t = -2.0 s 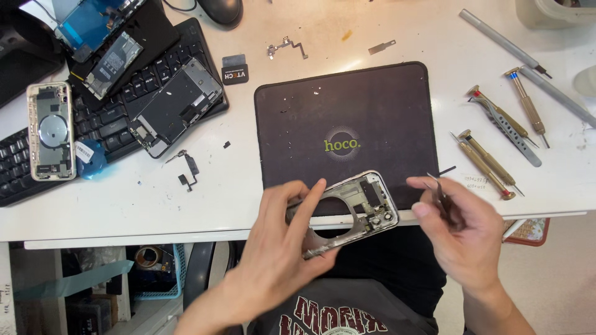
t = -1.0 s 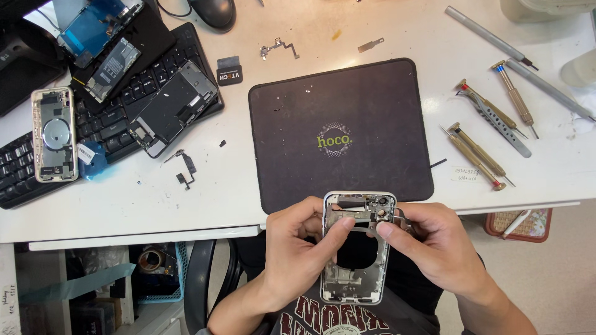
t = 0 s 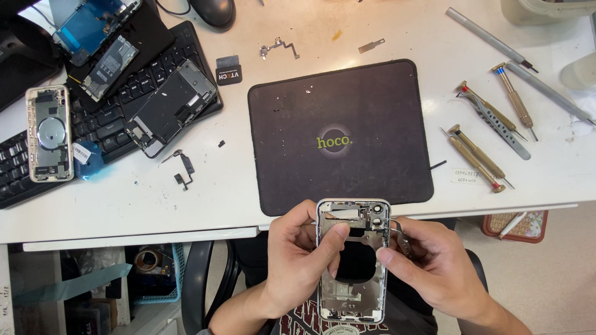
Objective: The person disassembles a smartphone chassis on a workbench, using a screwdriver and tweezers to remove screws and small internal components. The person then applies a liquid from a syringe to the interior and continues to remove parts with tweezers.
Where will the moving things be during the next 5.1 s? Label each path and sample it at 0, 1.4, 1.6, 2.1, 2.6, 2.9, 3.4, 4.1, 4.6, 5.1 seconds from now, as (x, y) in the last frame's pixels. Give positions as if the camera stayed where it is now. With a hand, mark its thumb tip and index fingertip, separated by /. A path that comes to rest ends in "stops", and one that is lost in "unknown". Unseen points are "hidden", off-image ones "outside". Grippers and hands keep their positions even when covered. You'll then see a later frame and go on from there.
silver phone chassis with round cutout: (352, 261) (387, 254) (419, 246) (419, 249) (402, 266) (358, 265) (357, 255) (356, 250) (362, 254) (364, 255)
curved dark metal tweezers: (403, 240) (396, 201) (396, 205) (398, 213) (400, 223) (401, 228) (408, 238) (409, 226) (412, 216) (411, 211)
left hand: (342, 228)/(336, 236) (347, 251)/(351, 225) (339, 227)/(342, 211) (338, 214)/(340, 191) (350, 217)/(350, 196) (343, 224)/(345, 198) (313, 217)/(343, 217) (309, 218)/(342, 212) (319, 234)/(331, 213) (321, 239)/(330, 217)
right hand: (383, 254)/(374, 231) (387, 216)/(365, 219) (389, 222)/(366, 228) (390, 233)/(369, 244) (379, 238)/(356, 225) (384, 237)/(366, 226) (386, 242)/(374, 227) (391, 234)/(373, 222) (398, 226)/(376, 216) (400, 222)/(375, 219)

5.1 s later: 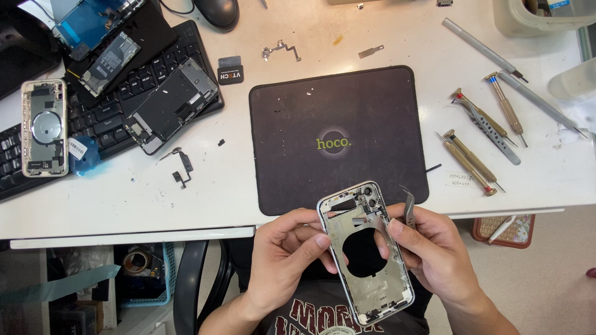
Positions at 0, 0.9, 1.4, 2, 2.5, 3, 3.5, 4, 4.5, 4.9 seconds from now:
silver phone chassis with round cutout: (365, 253) (363, 251) (358, 250) (361, 239) (362, 240) (360, 248) stops
curved dark metal tweezers: (410, 210) (411, 209) (412, 213) (419, 213) (419, 211) (413, 216) (411, 218) (414, 237) (397, 233) (405, 217)
left hand: (323, 237)/(332, 216) (320, 233)/(330, 217) (316, 240)/(320, 223) (317, 233)/(323, 210) (320, 234)/(324, 212) (330, 251)/(330, 223) (336, 266)/(333, 225) (341, 267)/(338, 232) (341, 264)/(338, 231) (341, 261)/(339, 230)
right hand: (400, 221)/(374, 218) (402, 220)/(376, 221) (398, 227)/(381, 217) (400, 226)/(387, 213) (401, 224)/(387, 213) (396, 226)/(383, 218) (394, 225)/(380, 218) (380, 224)/(389, 205) (382, 223)/(386, 207) (386, 214)/(389, 208)

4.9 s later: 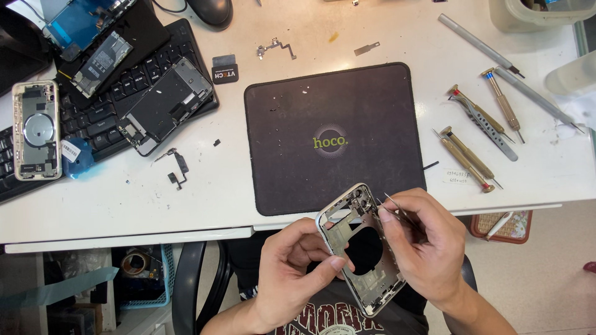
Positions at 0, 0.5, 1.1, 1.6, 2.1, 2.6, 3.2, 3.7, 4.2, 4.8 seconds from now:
silver phone chassis with round cutout: (361, 249) (360, 249) (358, 248) (356, 243) (357, 249) (356, 254) (353, 243) (379, 206) (317, 197) (219, 253)
curved dark metal tweezers: (404, 214) (401, 217) (412, 224) (415, 221) (395, 212) (388, 211) (396, 219) (437, 196) (359, 173) (231, 221)
left hand: (340, 259)/(338, 228) (337, 259)/(336, 226) (335, 256)/(332, 224) (323, 242)/(329, 224) (324, 250)/(327, 227) (328, 262)/(328, 234) (323, 251)/(324, 226) (314, 249)/(317, 221) (193, 224)/(181, 214) (206, 289)/(195, 213)
right hand: (384, 211)/(388, 205) (383, 212)/(387, 204) (385, 216)/(383, 203) (387, 232)/(387, 211) (385, 224)/(373, 213) (385, 222)/(368, 215) (385, 229)/(377, 211) (417, 200)/(411, 182) (347, 179)/(339, 164) (234, 228)/(227, 217)

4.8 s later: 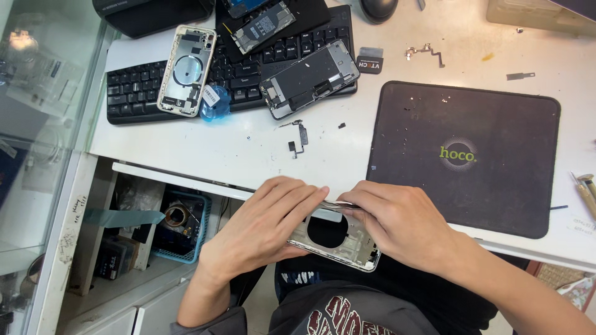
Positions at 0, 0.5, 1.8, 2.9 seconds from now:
silver phone chassis with round cutout: (328, 233) (277, 196) (431, 238) (470, 236)
curved dark metal tweezers: (346, 206) (440, 203) (532, 252) outside
left hand: (300, 261)/(325, 188) (266, 226)/(253, 149) (404, 266)/(428, 188) (424, 247)/(504, 195)
right hand: (349, 213)/(343, 200) (425, 205)/(419, 187) (495, 238)/(489, 222) outside

